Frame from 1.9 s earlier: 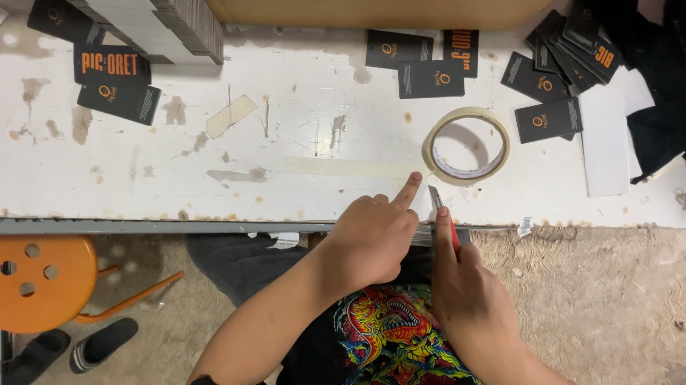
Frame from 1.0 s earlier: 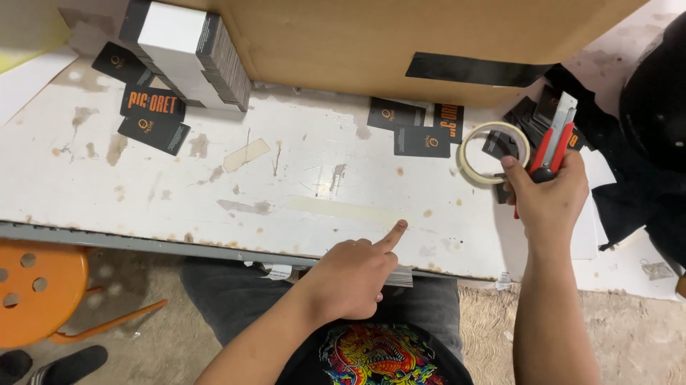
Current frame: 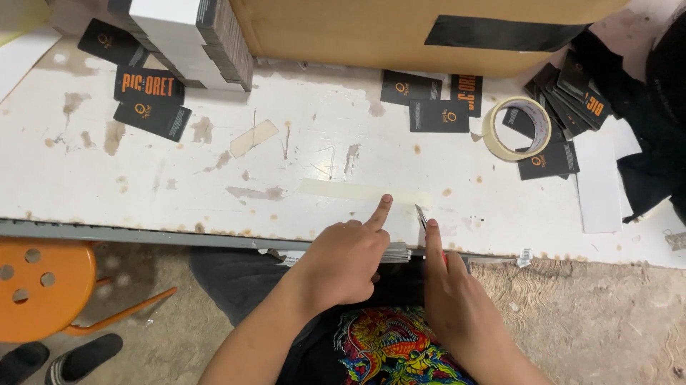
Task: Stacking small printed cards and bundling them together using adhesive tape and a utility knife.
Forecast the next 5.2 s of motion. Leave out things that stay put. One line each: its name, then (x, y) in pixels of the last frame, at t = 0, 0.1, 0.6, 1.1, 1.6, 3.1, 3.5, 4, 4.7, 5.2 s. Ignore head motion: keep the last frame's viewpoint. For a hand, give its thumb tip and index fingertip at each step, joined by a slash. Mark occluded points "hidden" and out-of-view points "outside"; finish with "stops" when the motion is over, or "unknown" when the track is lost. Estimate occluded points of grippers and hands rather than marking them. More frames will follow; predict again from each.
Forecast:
red utility knife: (431, 235) (433, 243) (396, 214) (404, 234) (367, 219) (302, 218) (340, 251) (536, 165) (563, 150) (564, 154)
stack of black printed cards: (394, 255) (394, 255) (385, 258) (388, 259) (346, 255) (307, 253) (309, 252) (274, 246) (284, 181) (289, 189)
left hand: (361, 270)/(360, 270) (365, 272)/(360, 270) (355, 276)/(348, 275) (347, 274)/(351, 276) (315, 273)/(312, 272) (289, 276)/(275, 269) (293, 276)/(277, 271) (277, 260)/(270, 236) (298, 188)/(295, 161) (301, 201)/(301, 172)
right hand: (437, 282)/(434, 226) (437, 292)/(435, 236) (404, 251)/(406, 208) (420, 286)/(414, 230) (385, 255)/(380, 213) (345, 236)/(321, 196) (374, 299)/(358, 246) (540, 179)/(527, 171) (563, 175)/(583, 148) (556, 180)/(564, 150)

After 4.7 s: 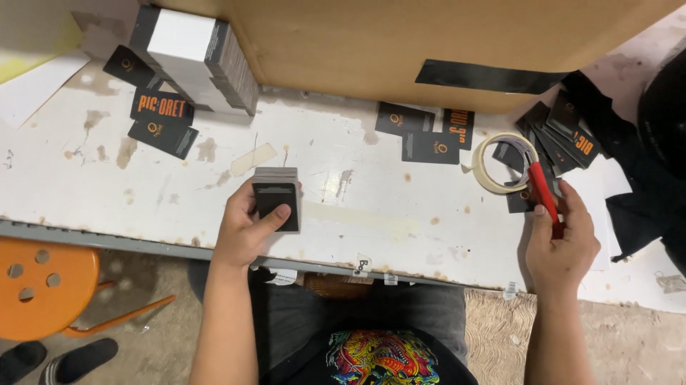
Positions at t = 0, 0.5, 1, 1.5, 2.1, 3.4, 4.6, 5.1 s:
red utility knife: (541, 187) (543, 191) (578, 126) (583, 134) stops
stack of black printed cards: (275, 200) (280, 208) (267, 204) (289, 240) hidden hidden (401, 191) (404, 192)
left hand: (287, 207)/(287, 182) (290, 220)/(293, 192) (277, 210)/(280, 184) (316, 249)/(299, 221) (339, 257)/(322, 219) (356, 172)/(370, 180) (376, 171)/(387, 177) (376, 163)/(392, 169)
right hand: (546, 210)/(565, 185) (539, 215)/(548, 186) (566, 143)/(606, 116) (287, 275)/(274, 202) (246, 269)/(257, 227) (385, 190)/(382, 190) (397, 211)/(405, 167) (394, 203)/(407, 183)

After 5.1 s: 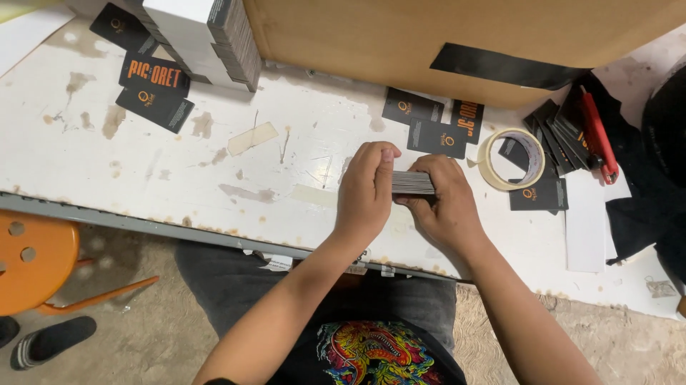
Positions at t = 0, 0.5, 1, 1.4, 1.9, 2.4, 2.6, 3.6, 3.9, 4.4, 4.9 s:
stack of black printed cards: (407, 183) (403, 182) (396, 184) (396, 184) (396, 185) (397, 187) (397, 187) (407, 188) (408, 188) (407, 188) (386, 163)
left hand: (382, 150)/(397, 157) (377, 156)/(389, 150) (392, 214)/(389, 154) (385, 196)/(390, 172) (388, 207)/(389, 175) (383, 206)/(387, 179) (385, 206)/(387, 179) (392, 193)/(385, 185) (392, 193)/(386, 184) (394, 194)/(388, 188) (405, 189)/(396, 163)
right hand: (395, 194)/(410, 174) (408, 196)/(417, 169) (406, 193)/(417, 168) (403, 198)/(416, 171) (404, 199)/(414, 174) (403, 204)/(411, 172) (405, 204)/(413, 174) (429, 219)/(446, 152) (431, 198)/(441, 159) (400, 205)/(406, 176) (401, 159)/(402, 152)

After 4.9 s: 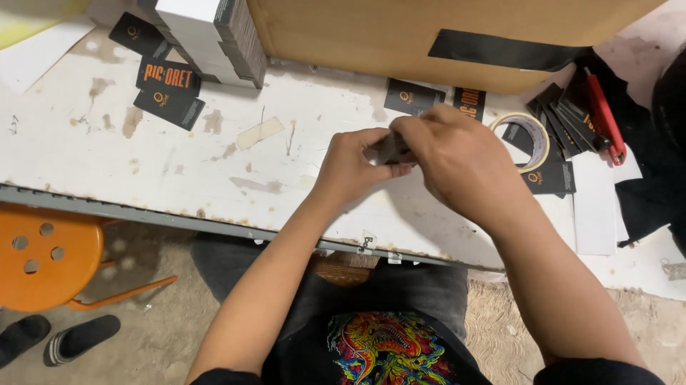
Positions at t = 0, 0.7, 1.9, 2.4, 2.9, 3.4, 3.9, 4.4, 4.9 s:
stack of black printed cards: (392, 149) (383, 158) (407, 148) (390, 172) (404, 169) (407, 166) (421, 165) (425, 168) (417, 168)
white paper strip: (595, 205) (595, 205) (595, 205) (595, 205) (595, 205) (595, 205) (595, 205) (595, 205) (630, 210)
left hand: (411, 174)/(402, 149) (406, 171)/(373, 176) (412, 171)/(405, 144) (400, 197)/(389, 151) (399, 182)/(392, 163) (402, 176)/(393, 165) (401, 180)/(401, 163) (381, 177)/(403, 179) (398, 182)/(399, 172)
right hand: (406, 143)/(406, 136) (368, 70)/(363, 12) (402, 168)/(407, 139) (405, 169)/(417, 172) (406, 194)/(408, 157) (463, 101)/(392, 137) (415, 180)/(414, 152) (592, 220)/(619, 216) (634, 217)/(646, 221)

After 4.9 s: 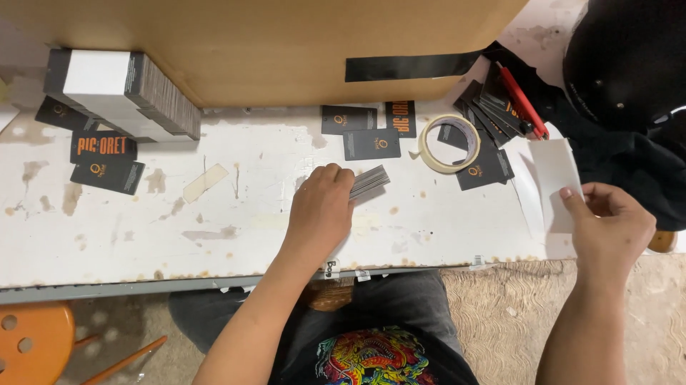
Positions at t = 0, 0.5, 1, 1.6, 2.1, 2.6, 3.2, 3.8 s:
stack of black printed cards: (362, 185) (344, 189) (343, 188) (354, 186) (355, 186) (344, 178) (345, 184) (340, 180)
white paper strip: (558, 185) (374, 198) (367, 201) (363, 211) (361, 206) (346, 192) (347, 186) (342, 187)
left hand: (348, 201)/(345, 192) (348, 203)/(334, 167) (345, 200)/(333, 155) (342, 198)/(346, 177) (345, 198)/(346, 182) (344, 205)/(333, 188) (347, 210)/(337, 194) (340, 205)/(339, 192)
right hand: (567, 189)/(577, 192) (389, 208)/(398, 184) (388, 204)/(391, 188) (381, 216)/(387, 198) (374, 215)/(387, 193) (384, 199)/(383, 196) (382, 178)/(382, 178) (374, 190)/(377, 188)

